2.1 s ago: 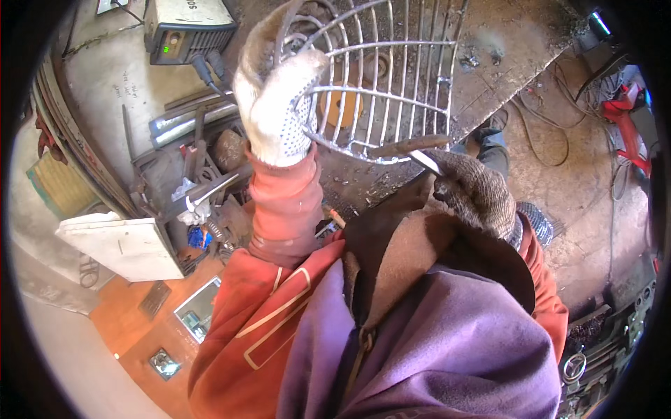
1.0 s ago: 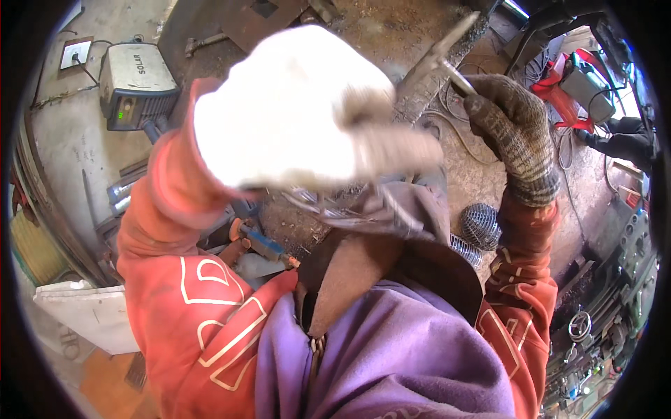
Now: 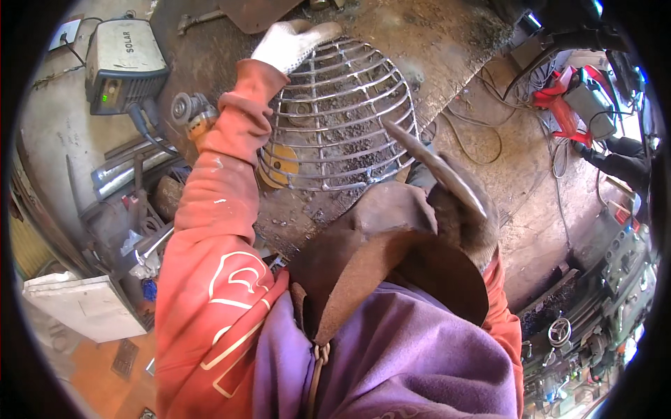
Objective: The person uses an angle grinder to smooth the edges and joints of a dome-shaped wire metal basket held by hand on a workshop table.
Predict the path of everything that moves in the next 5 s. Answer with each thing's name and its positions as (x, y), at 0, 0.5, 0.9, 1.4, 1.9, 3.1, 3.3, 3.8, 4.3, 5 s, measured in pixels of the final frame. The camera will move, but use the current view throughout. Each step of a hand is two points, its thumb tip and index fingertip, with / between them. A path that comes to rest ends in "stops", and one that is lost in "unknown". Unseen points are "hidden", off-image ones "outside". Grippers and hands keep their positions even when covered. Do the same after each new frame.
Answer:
dome-shaped wire metal basket: (341, 115) (340, 118) (337, 115) (337, 115) (337, 115) (344, 124) (351, 144) (353, 160) (348, 163) (342, 131)
T-shaped metal chipping hammer: (442, 180) (415, 159) (460, 71) (426, 74) stops
orange angle grinder: (199, 120) (199, 120) (199, 120) (216, 152) (517, 202) (392, 272) (375, 274) (343, 251) (334, 251) (373, 264)
left hand: (334, 31)/(313, 32) (324, 30)/(313, 27) (258, 53)/(224, 47) (225, 151)/(227, 142) (499, 297)/(499, 242) (369, 87)/(335, 32) (374, 99)/(336, 42) (385, 118)/(354, 63) (379, 123)/(347, 66) (380, 94)/(358, 33)
right hand: (427, 192)/(432, 156) (441, 191)/(443, 150) (476, 103)/(477, 70) (432, 180)/(428, 165) (559, 188)/(548, 129) (368, 301)/(418, 253) (360, 299)/(398, 257) (333, 274)/(356, 230) (326, 278)/(358, 234) (353, 288)/(398, 245)

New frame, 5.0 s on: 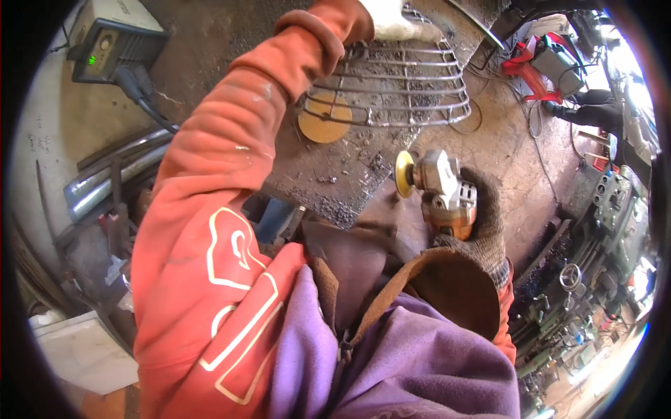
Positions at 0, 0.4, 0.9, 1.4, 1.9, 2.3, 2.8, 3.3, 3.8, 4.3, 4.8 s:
dome-shaped wire metal basket: (388, 75) (390, 78) (380, 65) (355, 67) (350, 69) (353, 68) (366, 68) (369, 69) (369, 71) (383, 67) (381, 67)
orange angle grinder: (449, 199) (440, 202) (458, 221) (449, 184) (437, 186) (434, 190) (455, 171) (449, 173) (456, 175) (454, 169) (449, 173)
left hand: (434, 35)/outside (430, 27)/(383, 7) outside outside outside outside/(292, 1) outside/(305, 4) outside/(308, 1) outside/(303, 4) outside/(319, 0) outside
right hand: (433, 234)/(467, 175) (425, 237)/(459, 182) (446, 252)/(475, 202) (427, 213)/(470, 162) (418, 215)/(451, 158) (429, 217)/(442, 177) (439, 209)/(468, 156) (437, 197)/(458, 159) (433, 207)/(468, 157) (435, 196)/(466, 151) (445, 201)/(464, 160)

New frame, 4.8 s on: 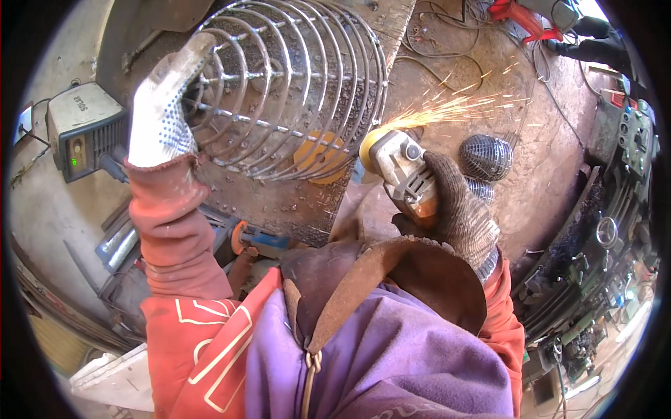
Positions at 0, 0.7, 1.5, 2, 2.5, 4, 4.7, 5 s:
dome-shaped wire metal basket: (290, 89) (289, 94) (277, 97) (192, 119) (326, 60) (334, 73) stops
orange angle grinder: (407, 180) (417, 178) (383, 205) (440, 203) (426, 195) (434, 184) (448, 187) (441, 182)
left hand: (191, 49)/(199, 51) (177, 64)/(185, 55) (173, 54)/(190, 49) (93, 144)/(113, 130) (219, 62)/(250, 49) (239, 72)/(268, 71) (234, 75)/(261, 66) (228, 75)/(259, 69)
right hand: (408, 212)/(422, 160) (399, 215)/(431, 156) (401, 183)/(389, 171) (428, 228)/(455, 176) (410, 234)/(447, 169) (446, 189)/(426, 173) (469, 196)/(437, 177) (459, 187)/(433, 174)

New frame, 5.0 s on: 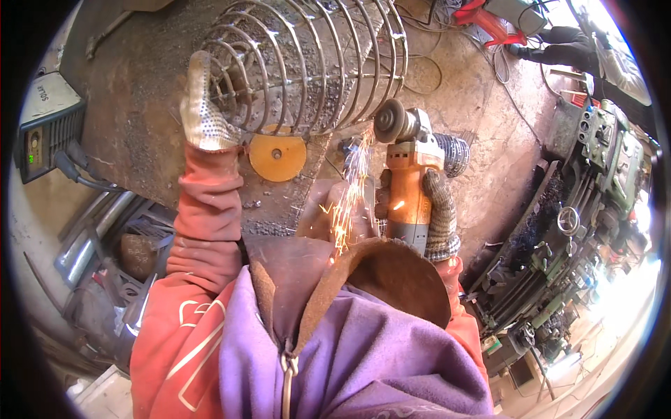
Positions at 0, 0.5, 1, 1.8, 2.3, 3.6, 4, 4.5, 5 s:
dome-shaped wire metal basket: (308, 63) (309, 61) (311, 60) (310, 58) (313, 56) (314, 33) (319, 28) stops
orange angle grinder: (411, 173) (416, 173) (417, 170) (387, 181) (388, 178) (396, 189) (384, 159) stops
left hand: (196, 58)/(227, 56) (196, 61)/(235, 61) (199, 61)/(234, 57) (202, 58)/(232, 54) (204, 57)/(236, 56) (239, 22)/(273, 22) (243, 28)/(277, 27) (246, 34)/(283, 33) (249, 32)/(284, 33)
right hand: (431, 176)/(402, 166) (428, 184)/(415, 160) (427, 177)/(414, 158) (401, 192)/(381, 169) (395, 189)/(388, 154) (415, 208)/(403, 155) (400, 162)/(384, 133) (406, 162)/(371, 145) (396, 167)/(373, 141)

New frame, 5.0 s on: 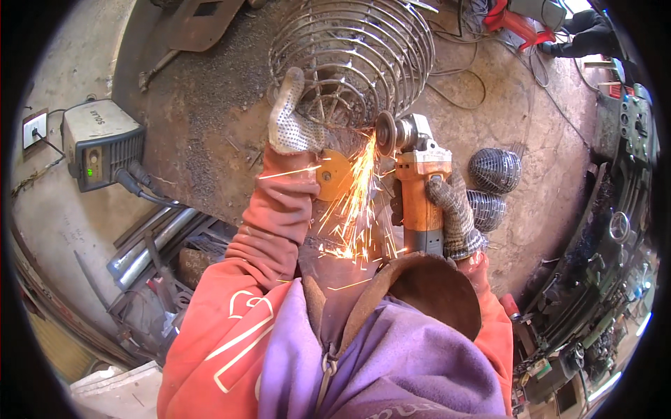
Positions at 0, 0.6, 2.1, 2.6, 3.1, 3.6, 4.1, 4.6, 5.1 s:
dome-shaped wire metal basket: (352, 61) (352, 59) (352, 50) (353, 50) (352, 50) (350, 50) (353, 46) (352, 54) (352, 59)
orange angle grinder: (421, 176) (416, 176) (411, 155) (402, 161) (408, 165) (397, 157) (417, 147) (423, 127) (432, 116)
left hand: (289, 69)/(321, 66) (296, 72)/(326, 71) (301, 76)/(329, 69) (307, 76)/(331, 74) (310, 78)/(330, 70) (309, 78)/(332, 71) (302, 82)/(327, 76) (288, 93)/(309, 88) (281, 86)/(296, 95)
right hand: (434, 182)/(415, 160) (429, 185)/(408, 163) (388, 196)/(432, 127) (381, 207)/(423, 137) (394, 206)/(429, 136) (378, 203)/(412, 139) (402, 198)/(434, 122) (421, 187)/(435, 101) (441, 170)/(438, 92)

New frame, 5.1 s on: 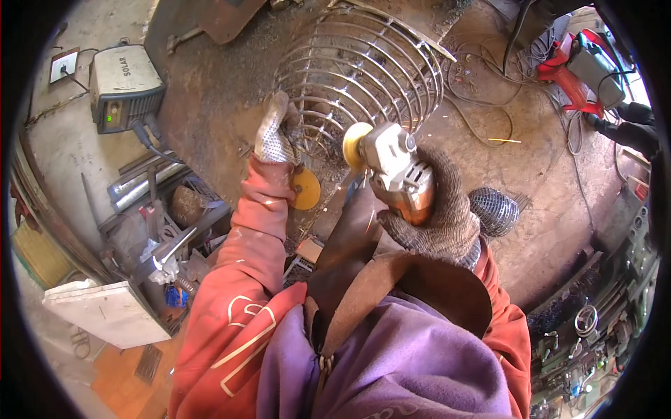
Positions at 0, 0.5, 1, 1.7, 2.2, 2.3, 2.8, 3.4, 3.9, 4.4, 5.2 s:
dome-shaped wire metal basket: (360, 82) (361, 81) (359, 87) (358, 93) (358, 91) (358, 91) (358, 93) (348, 101) (345, 101) (307, 123) (307, 96)
orange angle grinder: (399, 174) (396, 175) (418, 169) (423, 163) (442, 152) (442, 164) (454, 150) (455, 139) (471, 128) (486, 154) (428, 174)
left hand: (283, 94)/(297, 103) (277, 100)/(303, 102) (278, 103)/(307, 104) (279, 104)/(293, 116) (276, 106)/(290, 109) (277, 104)/(295, 105) (276, 109)/(298, 108) (269, 115)/(294, 107) (269, 112)/(293, 108) (226, 103)/(246, 108) (234, 76)/(255, 79)
right hand: (388, 223)/(415, 153) (395, 221)/(409, 152) (405, 202)/(428, 151) (423, 181)/(431, 152) (426, 199)/(453, 130) (424, 204)/(450, 138) (435, 198)/(469, 132) (441, 191)/(472, 120) (461, 166)/(487, 111) (477, 193)/(496, 138) (403, 214)/(445, 166)

